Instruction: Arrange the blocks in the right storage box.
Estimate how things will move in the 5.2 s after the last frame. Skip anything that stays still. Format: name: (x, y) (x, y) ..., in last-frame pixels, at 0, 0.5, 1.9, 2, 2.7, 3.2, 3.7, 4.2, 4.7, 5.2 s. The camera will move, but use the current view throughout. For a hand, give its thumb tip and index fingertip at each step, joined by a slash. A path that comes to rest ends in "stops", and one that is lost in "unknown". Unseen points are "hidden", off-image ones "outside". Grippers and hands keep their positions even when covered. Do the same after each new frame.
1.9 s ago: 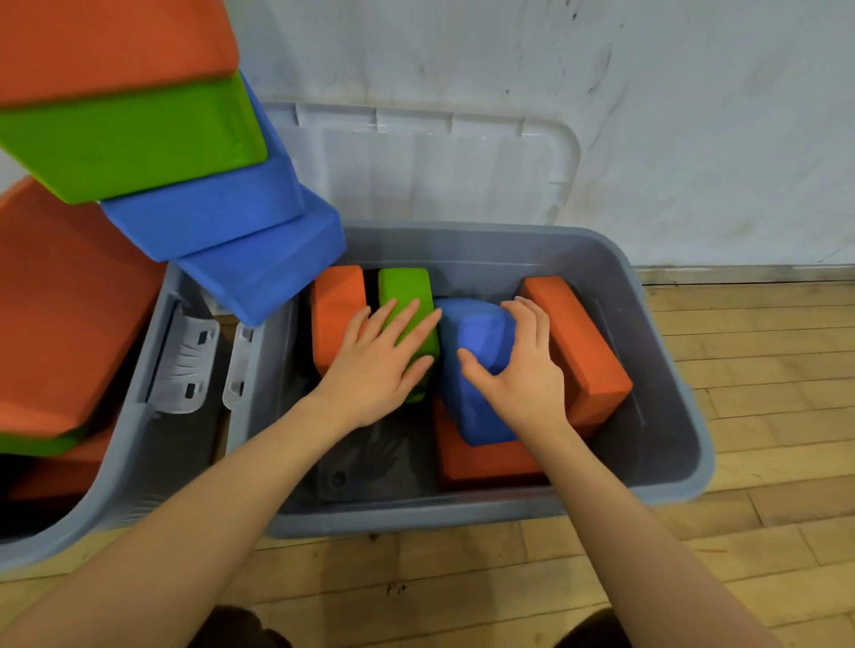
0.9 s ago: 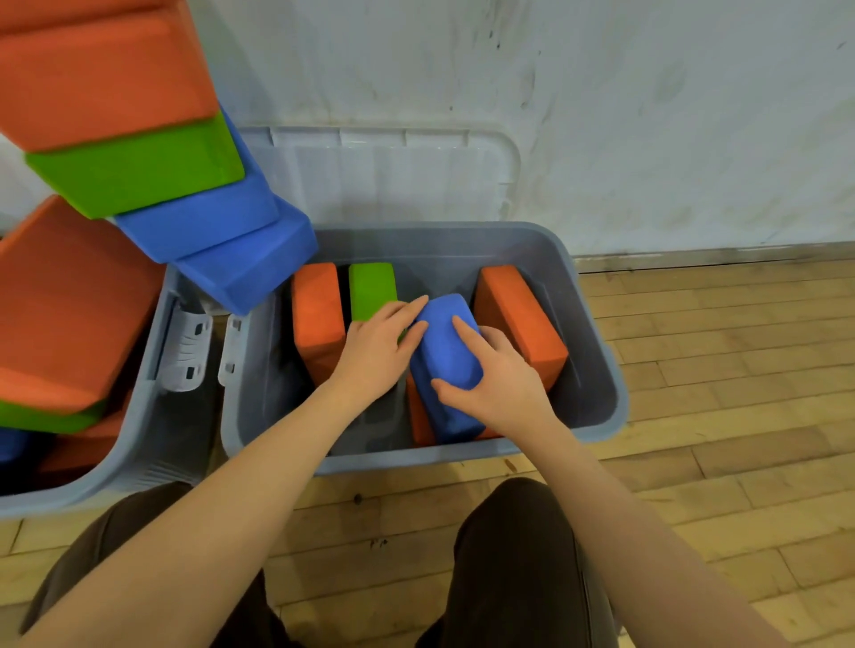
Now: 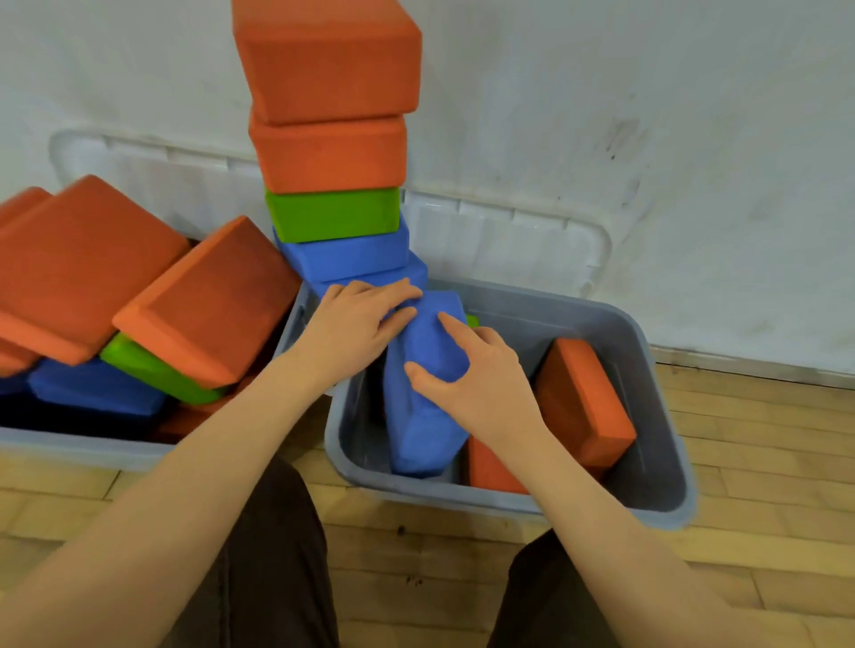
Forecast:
blue foam block: (426, 383) (416, 405) (413, 416) (416, 417) (433, 413) (406, 423) (410, 416) (408, 433) (400, 420) (400, 420)
green foam block: (472, 322) (472, 322) (472, 322) (472, 322) (468, 354) (465, 358) (457, 357) (456, 346) stops
orange foam block: (501, 465) (501, 465) (501, 465) (501, 465) (501, 465) (501, 465) (501, 465) (501, 465) (511, 464) (530, 454)
left hand: (413, 310)/(417, 291) (407, 357)/(413, 332) (431, 359)/(409, 361) (449, 361)/(431, 344) (452, 401)/(419, 351) (425, 407)/(395, 382) (430, 407)/(410, 373) (438, 391)/(417, 358) (452, 382)/(447, 352) (457, 379)/(455, 349)
right hand: (407, 364)/(440, 306) (396, 397)/(433, 348) (462, 357)/(457, 335) (465, 361)/(462, 340) (432, 349)/(423, 324) (443, 347)/(435, 326) (430, 351)/(419, 331) (478, 355)/(473, 333) (466, 439)/(470, 408) (485, 432)/(491, 402)

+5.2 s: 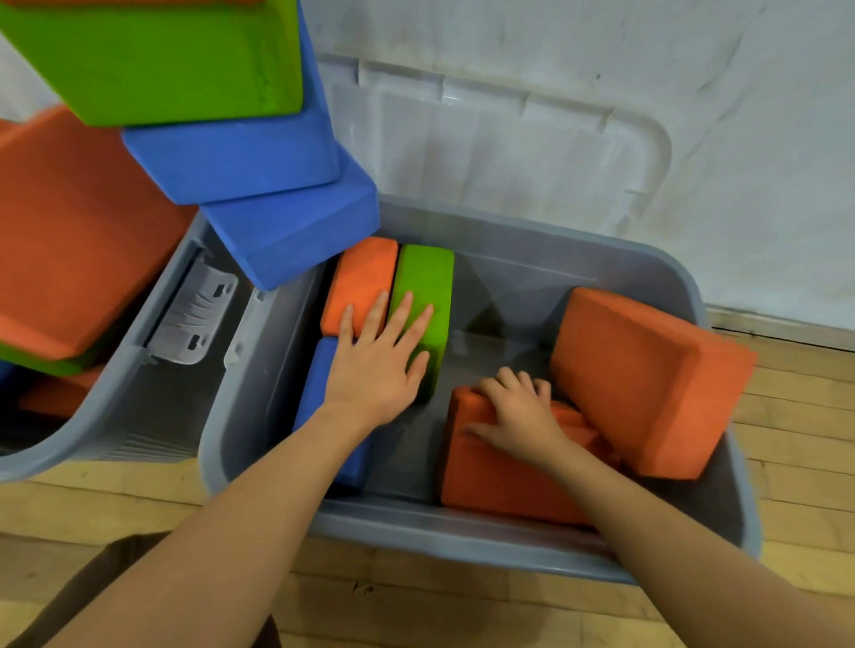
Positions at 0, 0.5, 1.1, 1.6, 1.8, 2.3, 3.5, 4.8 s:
orange foam block: (518, 457) (514, 464) (494, 452) (534, 365) (497, 336) (482, 313) (476, 340) (476, 340)
orange foam block: (648, 382) (648, 382) (648, 382) (648, 382) (648, 382) (648, 382) (560, 330) (518, 382)
left hand: (421, 353)/(424, 309) (429, 352)/(433, 314) (433, 345)/(438, 307) (437, 341)/(442, 302) (440, 343)/(443, 304) (428, 348)/(428, 324) (495, 363)/(507, 293) outside
right hand: (461, 422)/(473, 379) (473, 446)/(477, 376) (467, 432)/(475, 356) (529, 358)/(562, 320) (483, 338)/(512, 302) (458, 325)/(490, 290) (522, 356)/(537, 308) (452, 14)/outside

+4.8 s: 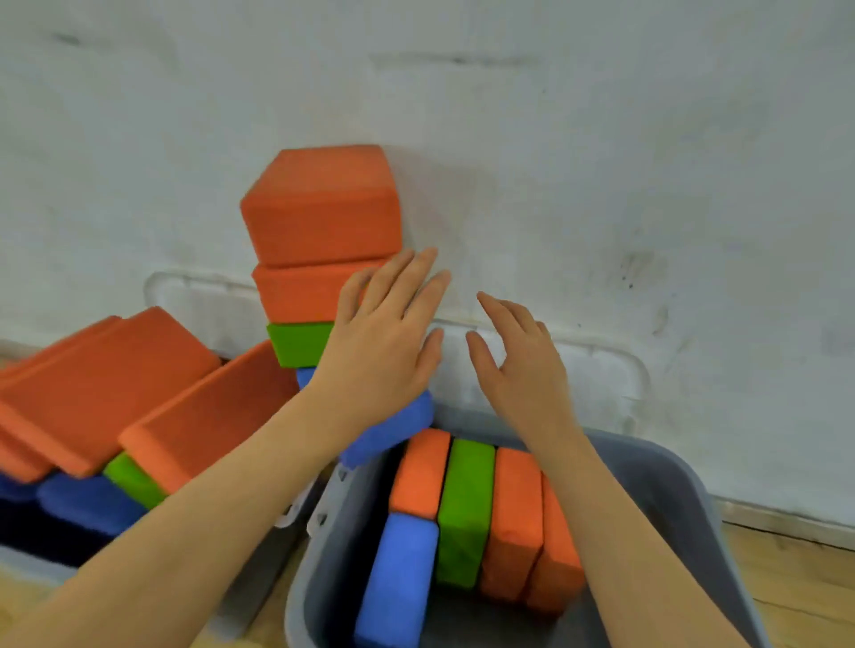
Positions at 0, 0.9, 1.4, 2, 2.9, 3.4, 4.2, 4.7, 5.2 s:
orange foam block: (323, 204) (302, 101) (485, 196) (437, 290) (537, 463) (522, 410) (519, 444) (514, 534) (509, 538)
orange foam block: (314, 290) (314, 290) (334, 248) (339, 226) (480, 419) (453, 411) (450, 438) (440, 493) (439, 517)
left hand: (433, 327)/(437, 275) (290, 199)/(300, 141) (365, 319)/(369, 252) (354, 278)/(357, 229) (489, 407)/(483, 381) (481, 401)/(475, 380) (484, 463)/(492, 400) (484, 540)/(481, 461) (488, 559)/(488, 480)
right hand: (472, 332)/(478, 293) (334, 204)/(367, 123) (486, 285)/(501, 216) (448, 321)/(495, 252) (561, 452)/(589, 385) (507, 431)/(545, 366) (530, 461)/(548, 410) (535, 553)/(549, 487) (535, 556)/(550, 490)

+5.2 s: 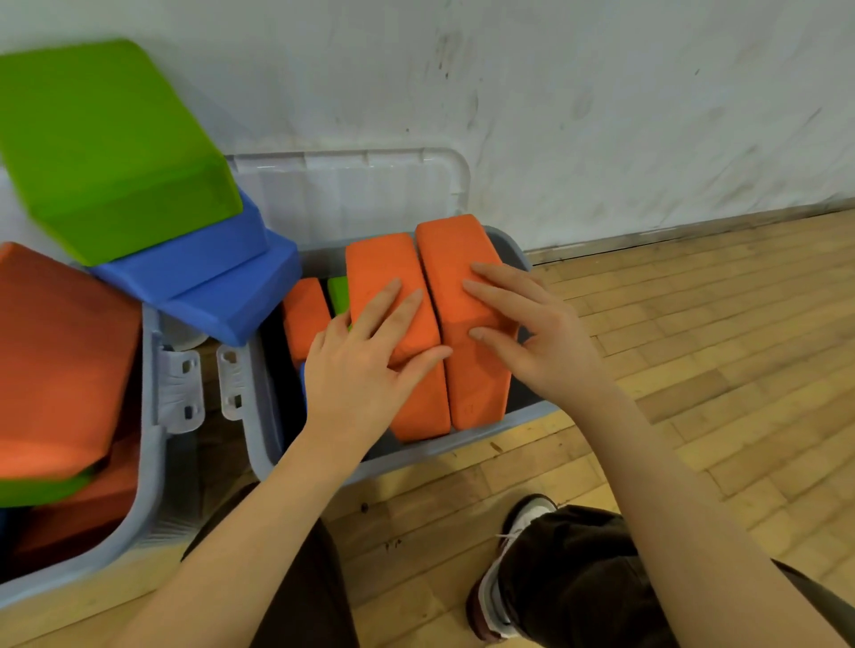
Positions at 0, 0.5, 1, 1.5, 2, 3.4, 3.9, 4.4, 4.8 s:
orange foam block: (468, 318) (424, 347) (409, 380) (419, 384) (429, 390) stops
orange foam block: (398, 334) (362, 360) (360, 389) (375, 396) stops
green foam block: (114, 150) (114, 150) (114, 150) (114, 150) (114, 150) (114, 150) (114, 150) outside outside
left hand: (445, 344)/(415, 293) (390, 377)/(376, 333) (384, 423)/(376, 399) (386, 387)/(373, 348) (378, 351)/(363, 318) (357, 327)/(359, 306) (164, 224)/(110, 142) (109, 201)/(76, 138) (93, 211)/outside
right hand: (474, 326)/(467, 279) (431, 380)/(429, 338) (417, 421)/(410, 391) (411, 384)/(405, 354) (392, 355)/(398, 320) (398, 307)/(389, 283) (217, 200)/(201, 120) (162, 190)/(135, 120) (91, 151)/(65, 68)

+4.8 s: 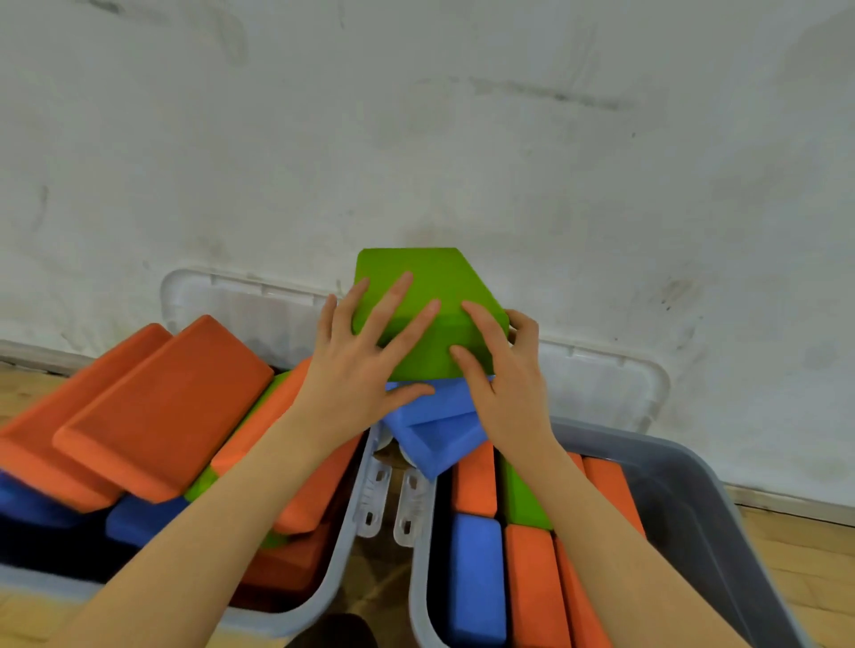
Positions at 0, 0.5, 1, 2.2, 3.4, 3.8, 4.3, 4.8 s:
green foam block: (425, 310) (340, 320) (331, 326) (656, 432) (615, 507) (759, 565) (734, 585) (713, 589)
blue foam block: (434, 399) (427, 357) (437, 355) (753, 565) (733, 585) outside (829, 627) (806, 622)
left hand: (435, 375)/(430, 296) (362, 360)/(360, 316) (358, 362)/(347, 322) (693, 480)/(665, 434) (647, 545)/(615, 487) (821, 579)/(752, 525) (784, 581)/(733, 499) (772, 606)/(701, 539)
right hand: (457, 346)/(463, 301) (413, 389)/(431, 350) (402, 409)/(425, 369) (742, 588)/(756, 522) (728, 559)/(723, 508) outside (810, 551)/(809, 509) (801, 552)/(802, 517)

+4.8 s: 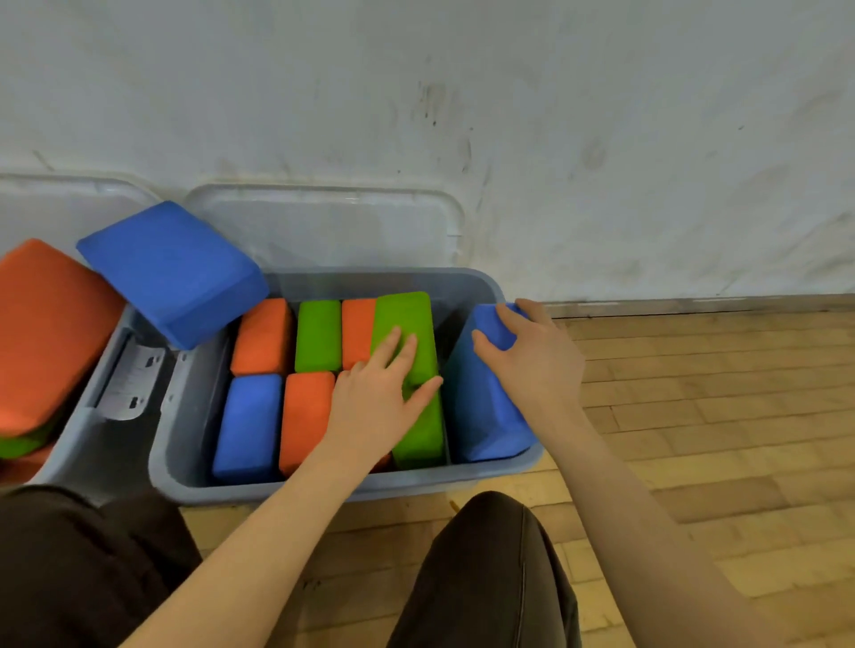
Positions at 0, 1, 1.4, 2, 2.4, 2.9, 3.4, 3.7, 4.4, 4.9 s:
green foam block: (407, 377) (423, 397) (410, 411) (407, 405) stops
blue foam block: (488, 383) (471, 404) (453, 411) stops
blue foam block: (172, 273) (172, 273) (172, 273) (172, 273) (172, 273) (194, 247) (368, 274) (384, 309) (436, 258) (461, 256)
left hand: (439, 375)/(413, 339) (430, 417)/(419, 364) (411, 429)/(407, 389) (356, 359)/(356, 334) (210, 312)/(191, 262) (188, 291)/(192, 265) (325, 294)/(339, 247) (388, 311)/(394, 275) (443, 269)/(418, 216) (450, 290)/(444, 243)
right hand: (481, 327)/(499, 299) (450, 377)/(465, 355) (434, 391)/(445, 361) (399, 350)/(403, 322) (238, 298)/(240, 251) (225, 272)/(234, 239) (382, 277)/(402, 237) (414, 300)/(422, 264) (446, 317)/(450, 251) (474, 298)/(481, 250)

